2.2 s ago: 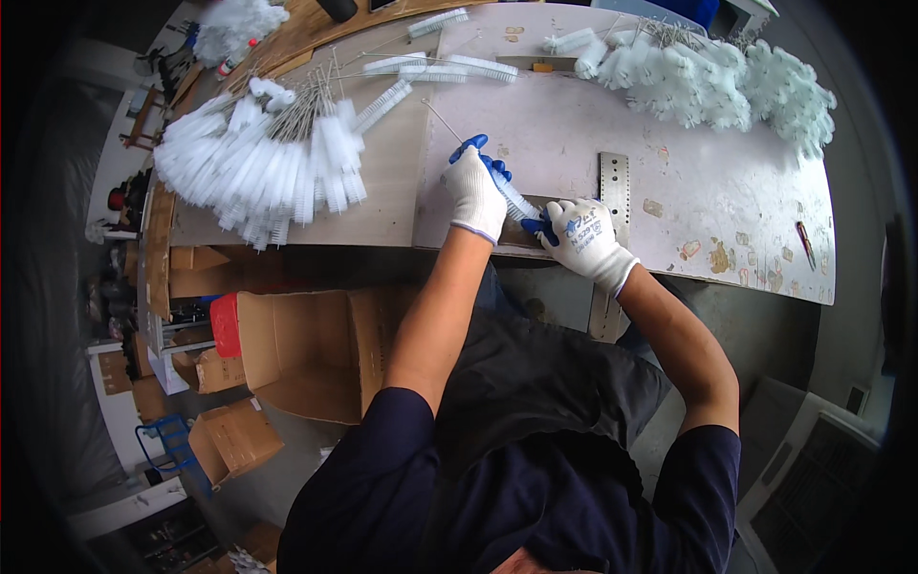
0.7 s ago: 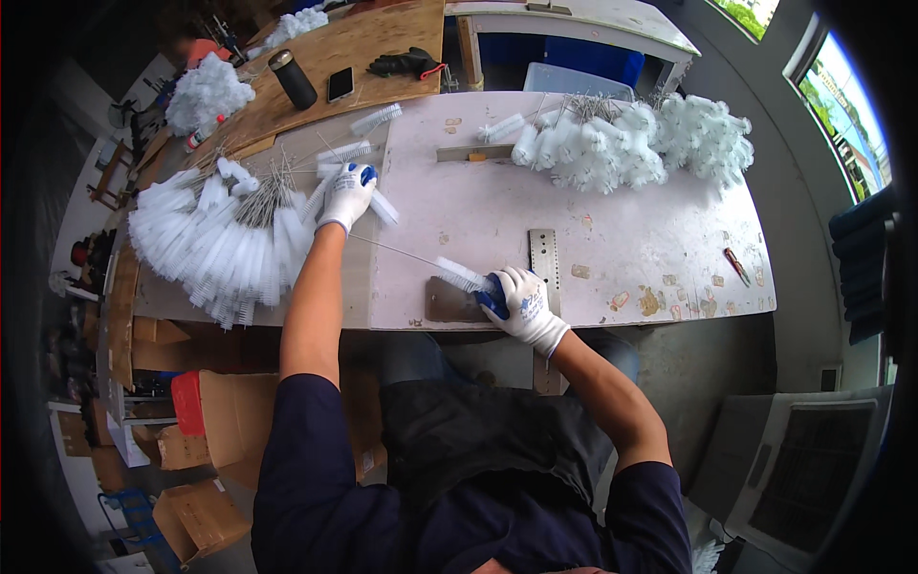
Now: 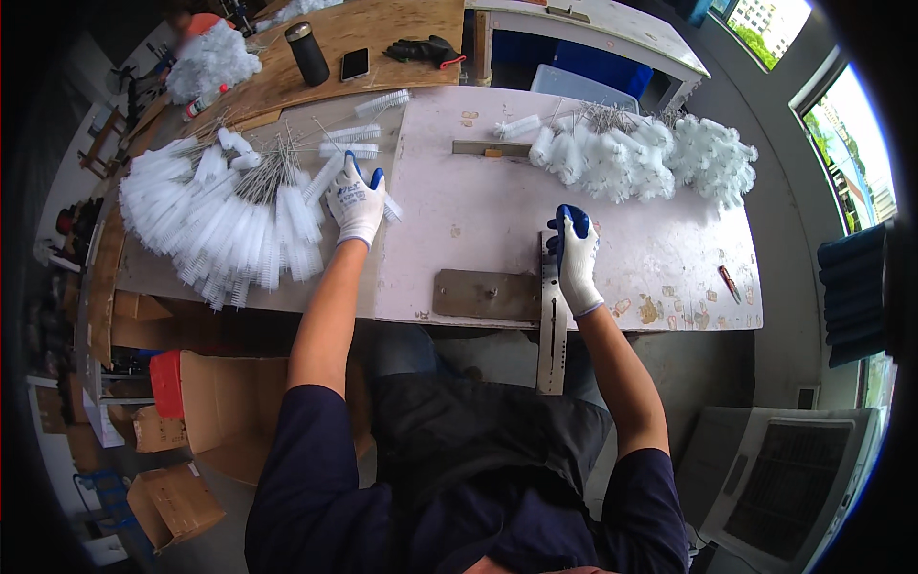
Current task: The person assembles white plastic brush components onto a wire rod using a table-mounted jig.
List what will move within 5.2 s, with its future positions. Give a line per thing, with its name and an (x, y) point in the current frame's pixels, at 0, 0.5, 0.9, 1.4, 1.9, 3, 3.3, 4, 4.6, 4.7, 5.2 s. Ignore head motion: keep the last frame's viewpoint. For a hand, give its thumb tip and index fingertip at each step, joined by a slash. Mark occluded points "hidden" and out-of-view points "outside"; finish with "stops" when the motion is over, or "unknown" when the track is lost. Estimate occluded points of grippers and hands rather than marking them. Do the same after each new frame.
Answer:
white bristle brush on wire: (386, 204) (436, 228) (484, 227) (492, 255) (496, 248) (526, 345) (484, 320) (463, 299) (453, 282) (456, 278) (492, 262)
left hand: (381, 176)/(349, 156) (426, 192)/(434, 184) (475, 197)/(495, 197) (497, 221)/(506, 217) (503, 225)/(510, 223) (517, 323)/(533, 323) (467, 333)/(478, 348) (439, 311)/(436, 299) (416, 257)/(425, 251) (426, 245)/(434, 240) (500, 221)/(507, 225)
right hand: (565, 213)/(562, 211) (484, 271)/(490, 266) (488, 259)/(499, 261) (507, 282)/(512, 258) (499, 292)/(489, 279) (493, 293)/(502, 294) (490, 288)/(505, 298) (493, 304)/(505, 293) (487, 299)/(499, 289) stops

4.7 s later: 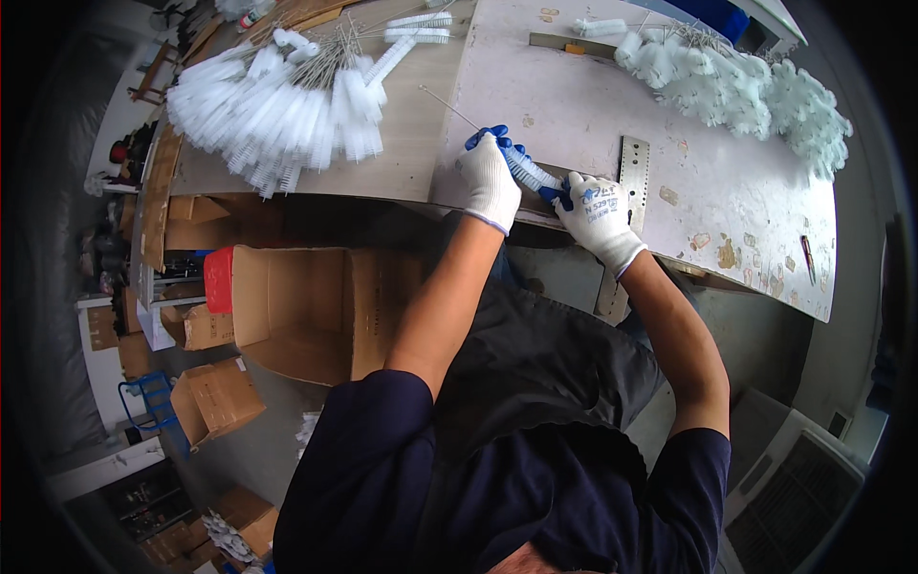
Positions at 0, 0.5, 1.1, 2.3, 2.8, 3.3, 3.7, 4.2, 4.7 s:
white bristle brush on wire: (526, 171) (568, 161) (541, 162) hidden hidden hidden hidden hidden hidden
white bristle brush on wire: (390, 59) (390, 59) (404, 59) (437, 85) (552, 128) (566, 144) (568, 141) (591, 147) (604, 179)
left hand: (496, 133)/(505, 129) (580, 120)/(588, 125) (412, 69)/(400, 54) (450, 92)/(433, 87) (547, 118)/(562, 117) (570, 114)/(584, 116) (573, 113)/(584, 116) (601, 130)/(600, 136) (527, 169)/(531, 152)
right hand: (557, 200)/(574, 192) (555, 195)/(573, 196) (552, 202)/(568, 189) (676, 126)/(681, 121) (564, 163)/(567, 156) (569, 169)/(580, 171) (583, 201)/(572, 161) (572, 198)/(571, 182) (566, 203)/(575, 193)

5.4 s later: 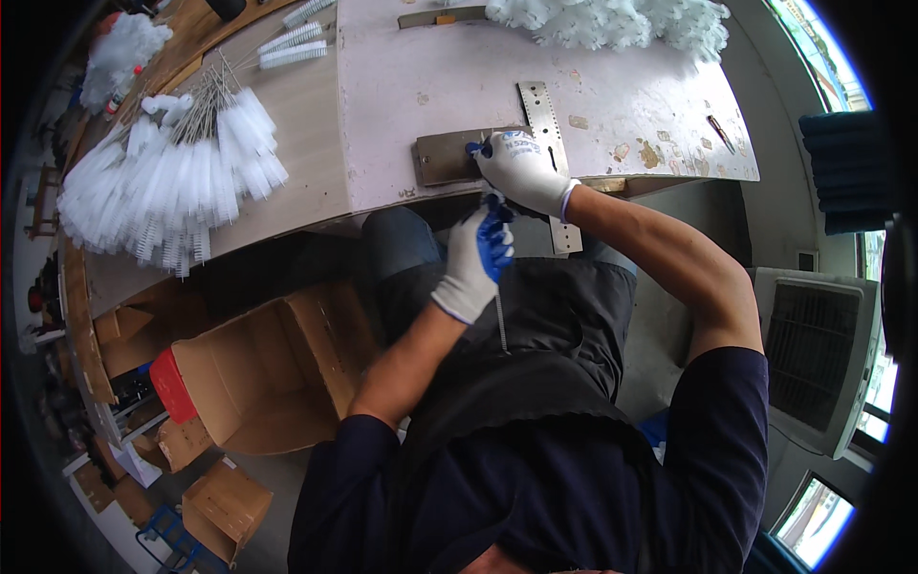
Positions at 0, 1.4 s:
white bristle brush on wire: (492, 198) (436, 150)
left hand: (486, 204)/(504, 214) (377, 132)/(373, 120)

